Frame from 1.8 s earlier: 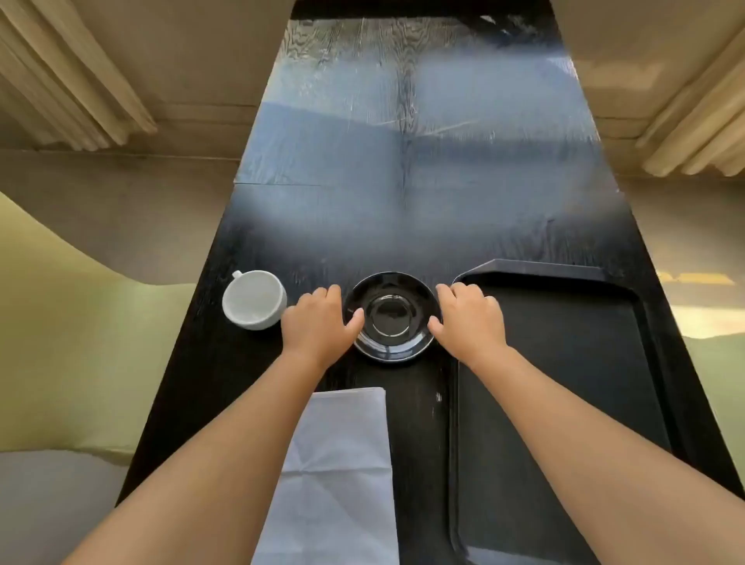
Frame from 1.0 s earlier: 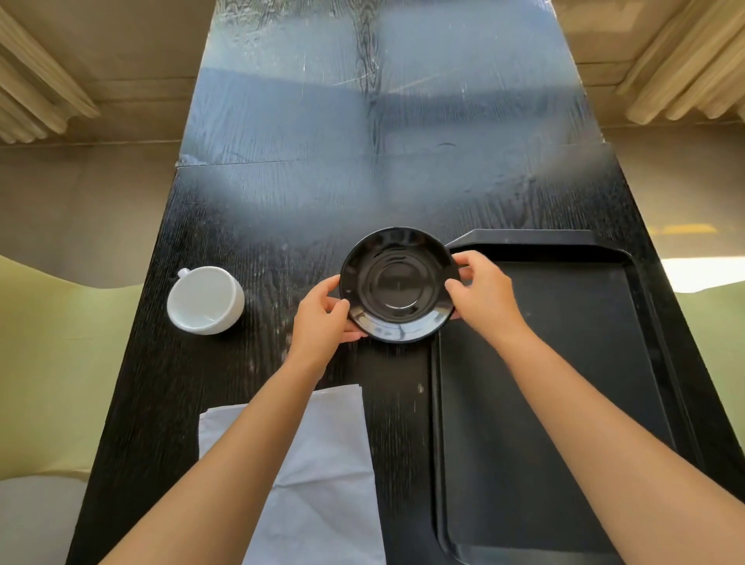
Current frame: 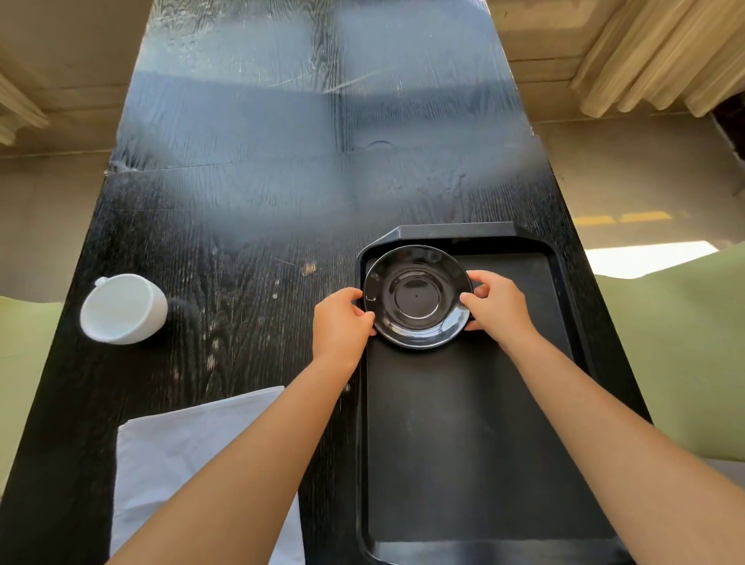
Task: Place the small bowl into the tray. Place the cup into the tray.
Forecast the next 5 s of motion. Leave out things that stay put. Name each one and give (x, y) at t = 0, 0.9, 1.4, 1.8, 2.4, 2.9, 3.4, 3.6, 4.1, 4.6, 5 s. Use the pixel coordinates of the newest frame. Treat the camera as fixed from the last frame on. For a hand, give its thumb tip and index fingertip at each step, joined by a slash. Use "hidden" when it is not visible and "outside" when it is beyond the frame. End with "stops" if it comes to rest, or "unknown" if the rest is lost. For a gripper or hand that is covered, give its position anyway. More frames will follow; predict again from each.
white cup: (123, 309) (123, 309) (123, 309) (125, 309) (231, 343) (416, 480) (431, 498) stops
left hand: (365, 311)/(364, 291) (202, 340)/(196, 324) (36, 331)/(22, 318) (98, 328)/(98, 327) (190, 352)/(208, 322) (376, 483)/(382, 455) (398, 512)/(401, 469) (397, 513)/(400, 468) (366, 537)/(360, 494) outside outside
right hand: (465, 295)/(457, 275) (277, 315)/(296, 296) (109, 299)/(123, 276) (150, 302)/(157, 290) (266, 340)/(258, 318) (452, 484)/(443, 454) (466, 502)/(459, 471) (466, 504)/(460, 472) (472, 500)/(477, 452) outside/(242, 534) outside/(255, 547)

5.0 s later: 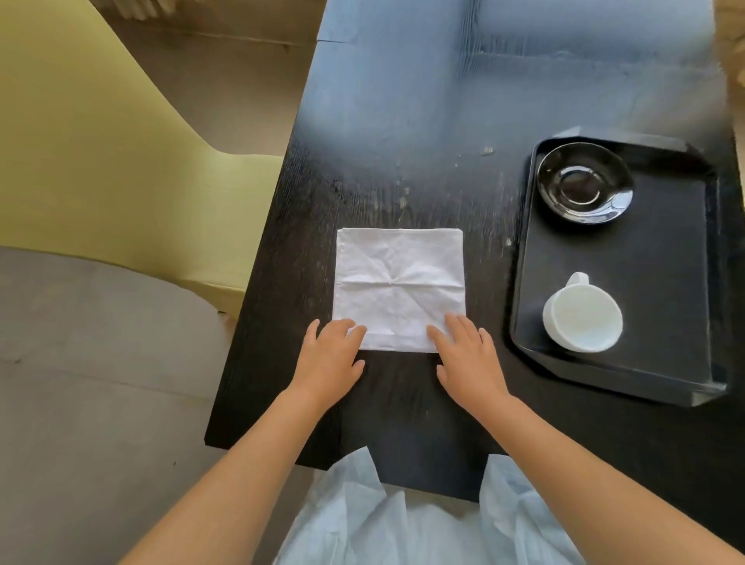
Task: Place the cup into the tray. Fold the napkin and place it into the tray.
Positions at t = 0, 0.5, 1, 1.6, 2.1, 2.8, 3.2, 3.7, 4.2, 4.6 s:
white cloth napkin: (399, 287) (398, 288) (400, 297) (396, 290) (398, 290) (396, 291) (399, 289) (396, 291) (395, 285) (435, 241)
left hand: (364, 352)/(363, 322) (326, 364)/(343, 345) (321, 347)/(332, 343) (347, 247)/(350, 243) (349, 243)/(357, 243) (373, 284)/(376, 252) (358, 274)/(356, 243) (344, 277)/(333, 267) (341, 275)/(345, 271) (359, 220)/(370, 217)
right hand: (443, 360)/(433, 324) (461, 372)/(447, 350) (455, 364)/(449, 366) (455, 286)/(454, 287) (457, 275)/(460, 279) (415, 299)/(430, 266) (436, 304)/(460, 274) (447, 300)/(465, 294) (455, 290)/(452, 288) (509, 261)/(512, 259)

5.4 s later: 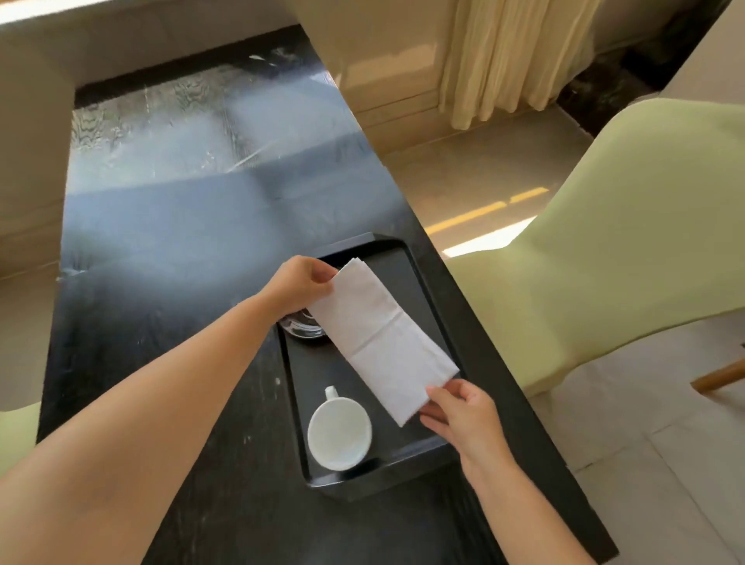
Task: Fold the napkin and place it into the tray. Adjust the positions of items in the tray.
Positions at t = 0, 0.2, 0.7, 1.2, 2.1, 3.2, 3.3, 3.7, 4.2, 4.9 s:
small black saucer-like bowl: (303, 322) (303, 322) (303, 322) (303, 322) (314, 301) (317, 319) stops
white cup: (340, 432) (340, 432) (340, 432) (340, 432) (340, 432) (340, 432) (340, 432) (340, 424) (344, 396) (344, 393)
white cloth napkin: (380, 338) (403, 332) (411, 332) (409, 325) (386, 326) stops
left hand: (329, 283)/(345, 280) (359, 277)/(377, 278) (377, 283)/(386, 286) (379, 278)/(381, 275) (280, 315)/(271, 313) (285, 367)/(281, 365) (296, 405)/(294, 399) (317, 437)/(315, 407) (322, 407)/(318, 378) (318, 341)/(304, 315)
right hand: (427, 387)/(426, 384) (427, 386)/(427, 383) (427, 385)/(427, 386) (428, 376)/(429, 384) (347, 286)/(357, 276) (355, 340)/(358, 328) (355, 379)/(356, 367) (365, 417)/(355, 400) (364, 388)/(358, 371) (399, 367)/(401, 336)

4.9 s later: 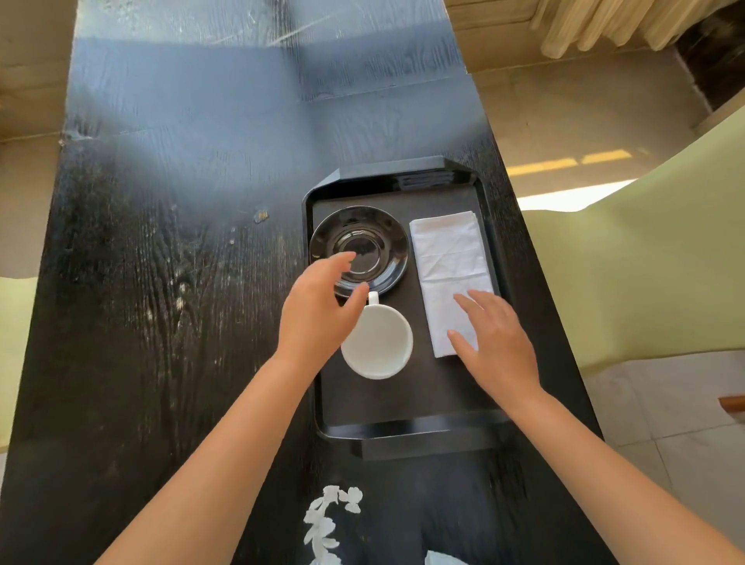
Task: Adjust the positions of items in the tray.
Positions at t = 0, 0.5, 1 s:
left hand: (363, 279)/(350, 244) (444, 310)/(461, 257) (445, 312)/(461, 254)
right hand: (448, 329)/(457, 293) (448, 342)/(461, 302) (446, 350)/(461, 308)

